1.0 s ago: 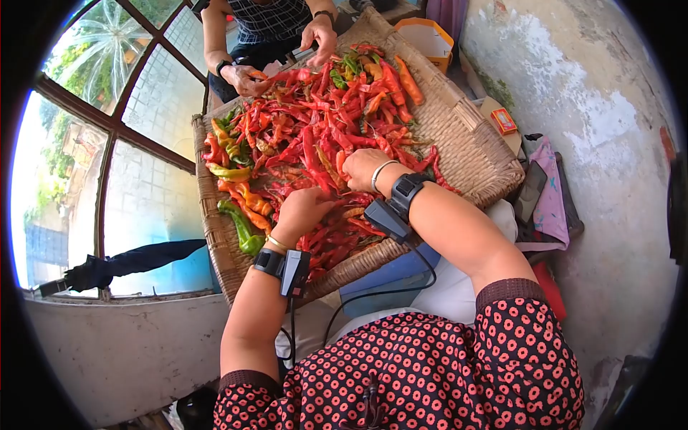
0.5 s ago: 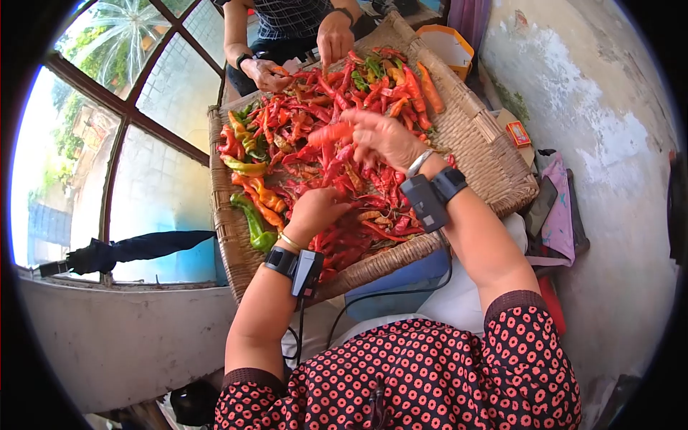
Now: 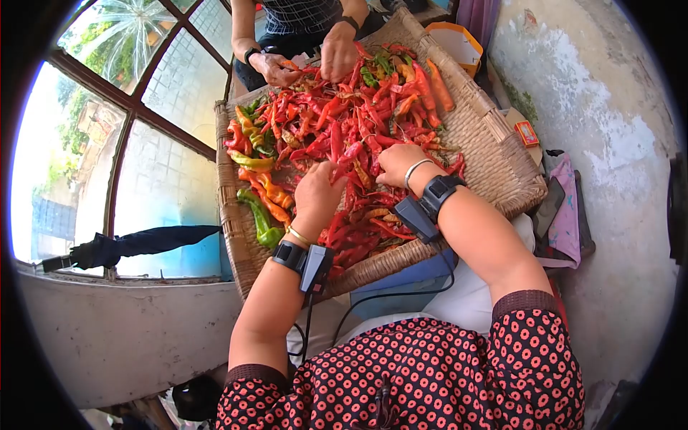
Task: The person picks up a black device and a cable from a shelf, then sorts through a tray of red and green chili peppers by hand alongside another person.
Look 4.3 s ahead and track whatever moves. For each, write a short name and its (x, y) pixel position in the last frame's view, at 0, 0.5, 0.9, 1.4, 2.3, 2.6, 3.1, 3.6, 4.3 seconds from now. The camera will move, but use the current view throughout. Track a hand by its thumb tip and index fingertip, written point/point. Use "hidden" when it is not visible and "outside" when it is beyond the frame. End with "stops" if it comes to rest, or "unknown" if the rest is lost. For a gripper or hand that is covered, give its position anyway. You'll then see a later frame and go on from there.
left hand: (348, 185)/(339, 175) (345, 186)/(338, 183) (330, 158)/(330, 165) (319, 147)/(310, 129) (361, 237)/(361, 230) (343, 197)/(337, 188) (351, 178)/(346, 171) (351, 173)/(352, 173) (317, 166)/(304, 149)
right hand: (383, 180)/(387, 169) (376, 183)/(379, 182) (380, 137)/(380, 129) (374, 174)/(374, 174) (381, 221)/(382, 215) (371, 186)/(363, 172) (358, 184)/(350, 178) (354, 173)/(349, 160) (381, 116)/(374, 108)

